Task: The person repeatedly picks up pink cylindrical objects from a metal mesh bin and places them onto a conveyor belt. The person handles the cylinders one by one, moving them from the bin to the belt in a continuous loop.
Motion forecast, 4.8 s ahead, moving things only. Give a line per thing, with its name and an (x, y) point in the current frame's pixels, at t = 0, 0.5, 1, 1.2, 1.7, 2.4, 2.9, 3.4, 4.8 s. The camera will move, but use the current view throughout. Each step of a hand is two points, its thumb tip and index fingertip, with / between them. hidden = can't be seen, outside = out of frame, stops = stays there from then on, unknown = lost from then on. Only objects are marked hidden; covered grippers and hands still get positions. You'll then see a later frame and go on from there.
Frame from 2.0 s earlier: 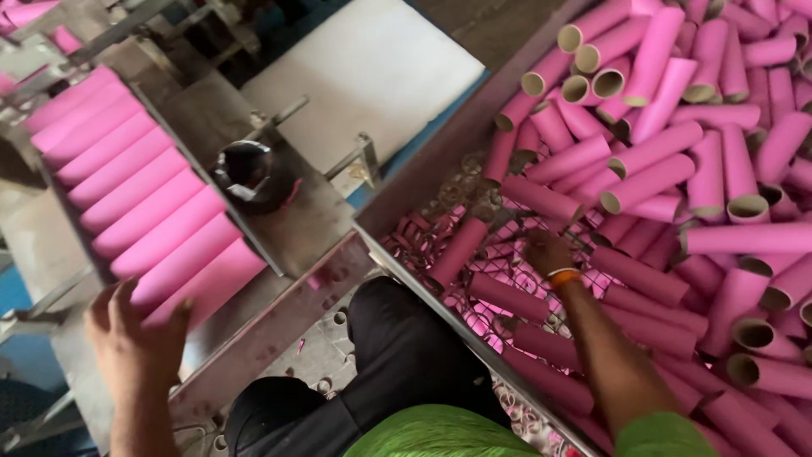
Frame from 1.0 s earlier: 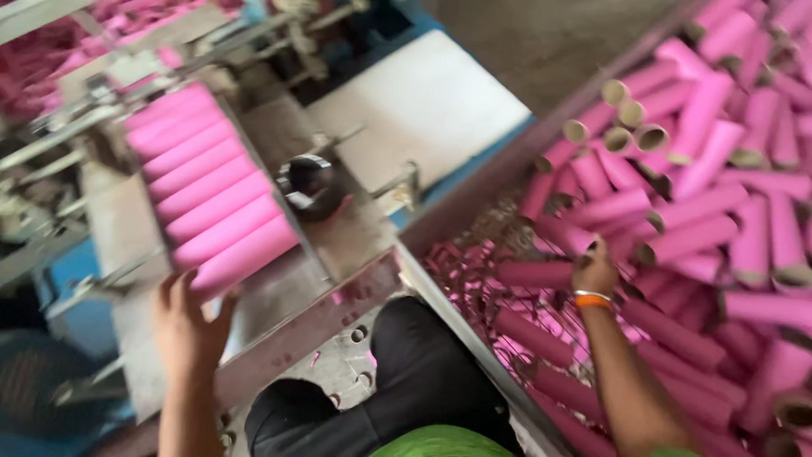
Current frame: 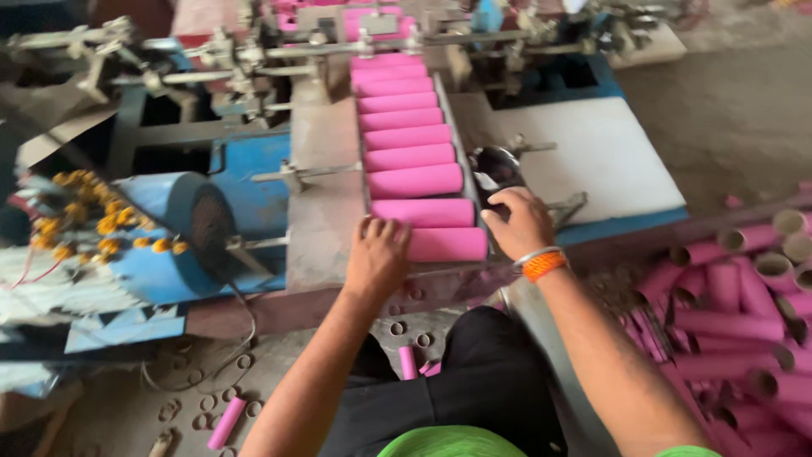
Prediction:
pair of pink cardboard tubes: (428, 228) (414, 220) (406, 213) (406, 202) (419, 193) (410, 166) stops
pair of pink cardboard tubes: hidden (633, 407) (614, 418) (601, 408) (596, 381) (546, 222) (418, 231) (396, 221) (409, 192)
left hand: (405, 257)/(408, 224) (406, 247)/(395, 206) (382, 236)/(372, 211) (382, 238)/(374, 213) (404, 234)/(389, 203) (436, 260)/(413, 215) (404, 267)/(405, 234) (403, 256)/(394, 218) (417, 242)/(398, 213)
right hand: (491, 213)/(498, 201) (660, 383)/(663, 376) (638, 438)/(663, 454) (624, 434)/(643, 446) (625, 382)/(633, 380) (610, 216)/(622, 188) (498, 215)/(507, 207) (650, 398)/(651, 388) (675, 243)/(696, 223)

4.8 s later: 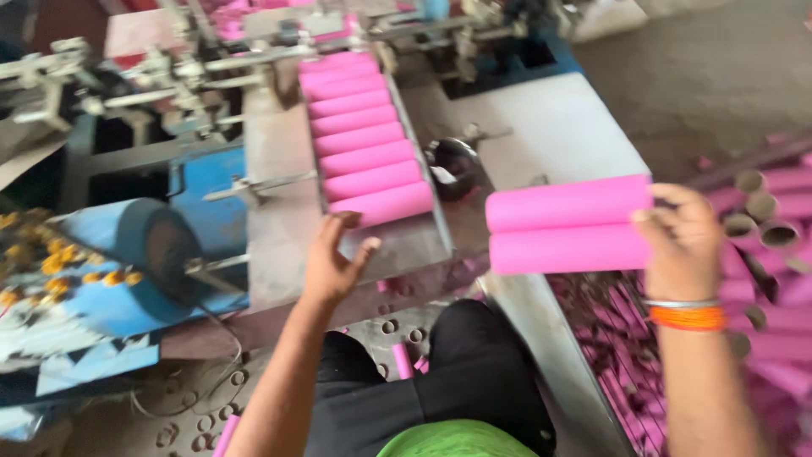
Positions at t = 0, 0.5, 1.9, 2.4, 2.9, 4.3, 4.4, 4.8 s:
pair of pink cardboard tubes: (376, 193) (379, 154) stops
pair of pink cardboard tubes: (570, 226) (396, 241) hidden (413, 204) (368, 177) stops
pair of pink cardboard tubes: hidden hidden (737, 450) (730, 336) (469, 246) (363, 232) (358, 233) (352, 228)
pair of pink cardboard tubes: hidden hidden hidden hidden hidden (578, 341) (573, 340) (561, 309)
left hand: (379, 243)/(358, 216) (384, 286)/(374, 241) unknown
right hand: (633, 217)/(651, 195) (438, 216)/(438, 204) outside (795, 349)/outside (518, 225)/(527, 202) (597, 380)/(610, 374) (595, 369)/(623, 358) (593, 339)/(610, 328)

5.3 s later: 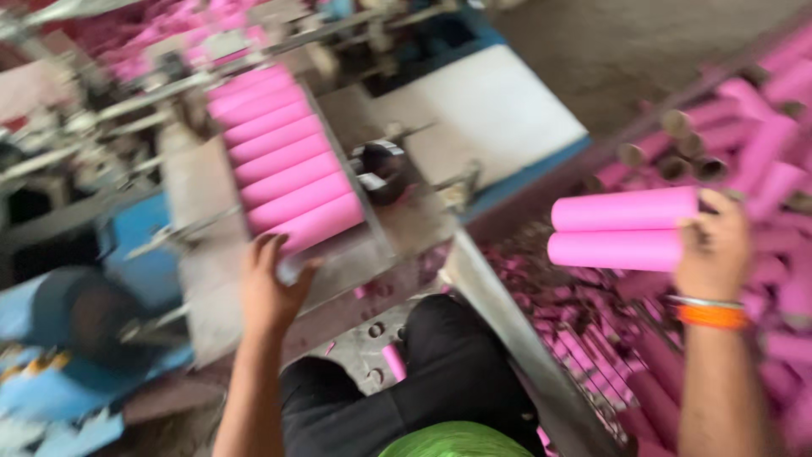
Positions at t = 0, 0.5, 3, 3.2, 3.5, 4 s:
pair of pink cardboard tubes: (306, 213) (272, 202) stops
pair of pink cardboard tubes: (624, 230) (343, 259) hidden (332, 230) (301, 203) (301, 203)
pair of pink cardboard tubes: hidden hidden (753, 424) (673, 318) (527, 238) (344, 260)
left hand: (315, 262)/(285, 234) (351, 307)/(336, 267) unknown
right hand: (680, 219)/(685, 217) (373, 225)/(370, 208) (651, 400)/(653, 393) (718, 322)/(718, 314) (592, 218)/(601, 198) (384, 221)/(382, 208)

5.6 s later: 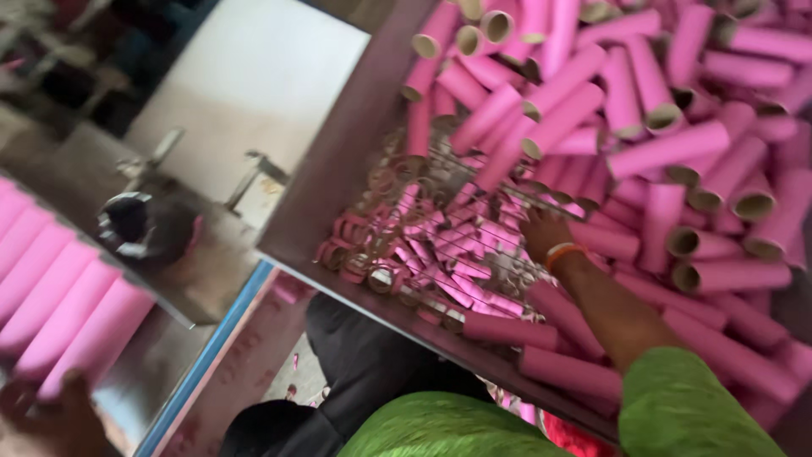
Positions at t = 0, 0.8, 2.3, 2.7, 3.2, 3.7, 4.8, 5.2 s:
pair of pink cardboard tubes: (79, 330) outside outside outside outside hidden hidden hidden
pink cardboard tube: hidden hidden (81, 333) (73, 324) (28, 329) (15, 291) stops
pink cardboard tube: hidden hidden (39, 174) (84, 179) (95, 302) (113, 326) (72, 303) (24, 309)
pair of pink cardboard tubes: hidden hidden hidden hidden hidden hidden (477, 212) (478, 180)
left hand: (92, 375)/(43, 384) (70, 369)/(4, 376) (88, 358)/outside (98, 350)/outside (111, 362)/(13, 345) (117, 360)/(58, 346) (103, 361)/(51, 369) (95, 365)/(34, 359)
right hand: (530, 240)/(526, 231) (561, 179)/(558, 160) outside (33, 188)/outside (82, 280)/(67, 243) (289, 218)/(284, 197) (480, 207)/(472, 194) (489, 142)/(489, 131)

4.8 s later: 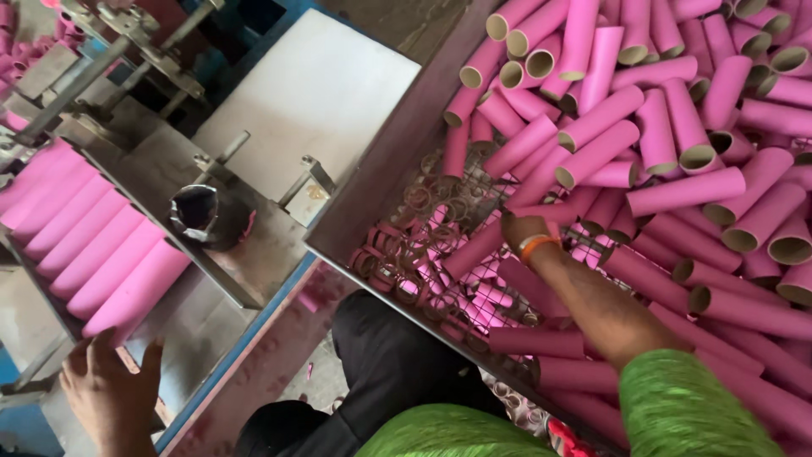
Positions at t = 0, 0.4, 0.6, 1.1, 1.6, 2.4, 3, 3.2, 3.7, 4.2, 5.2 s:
pink cardboard tube: (137, 292) (102, 292) (102, 292) (102, 292) (102, 292) hidden hidden hidden hidden hidden hidden
pair of pink cardboard tubes: (507, 235) (510, 203) (409, 150) (156, 305) (147, 311) (71, 285) stops
pair of pink cardboard tubes: hidden hidden hidden hidden hidden (464, 254) (464, 249) (441, 163) (158, 312) (136, 317) (103, 292)
left hand: (157, 347)/(114, 350) (153, 349)/(104, 338) (144, 344)/(98, 332) (173, 362)/(123, 337) (163, 366)/(108, 347) (143, 362)/(92, 360) (132, 358)/(74, 352) (136, 351)/(82, 344) (181, 371)/(129, 339) (151, 366)/(110, 343) (142, 359)/(89, 356)
right hand: (510, 230)/(503, 217) (524, 167)/(523, 157) (445, 125)/(446, 101) (170, 254)/(161, 239) (391, 197)/(391, 182) (477, 241)/(485, 212) (483, 217)/(476, 213) (469, 137)/(474, 132) (174, 261)/(162, 247) (361, 190)/(363, 177) (492, 251)/(491, 249)

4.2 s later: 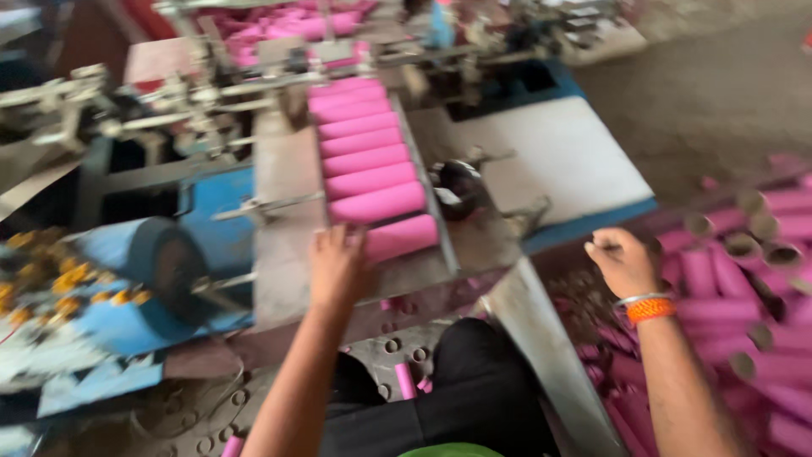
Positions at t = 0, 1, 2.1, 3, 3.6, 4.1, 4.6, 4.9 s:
pair of pink cardboard tubes: (383, 221) (375, 190) (366, 164) (366, 164) (366, 164) (366, 164) (366, 164) hidden
pair of pink cardboard tubes: hidden hidden (420, 226) (376, 217) (380, 211) (366, 190) (367, 175) (367, 175)
pair of pink cardboard tubes: hidden hidden hidden hidden hidden (695, 448) (508, 208) (393, 222)
left hand: (368, 261)/(361, 226) (361, 251)/(342, 225) (407, 275)/(387, 228) (362, 255)/(339, 212) (358, 246)/(337, 223) (355, 246)/(335, 214) (369, 233)/(347, 201) (393, 266)/(383, 223)
right hand: (587, 244)/(593, 235) (624, 368)/(620, 366) (473, 209)/(463, 197) (633, 400)/(638, 374) (648, 380)/(647, 362) (697, 363)/(693, 354) (572, 191)/(582, 168) (428, 193)/(432, 184)

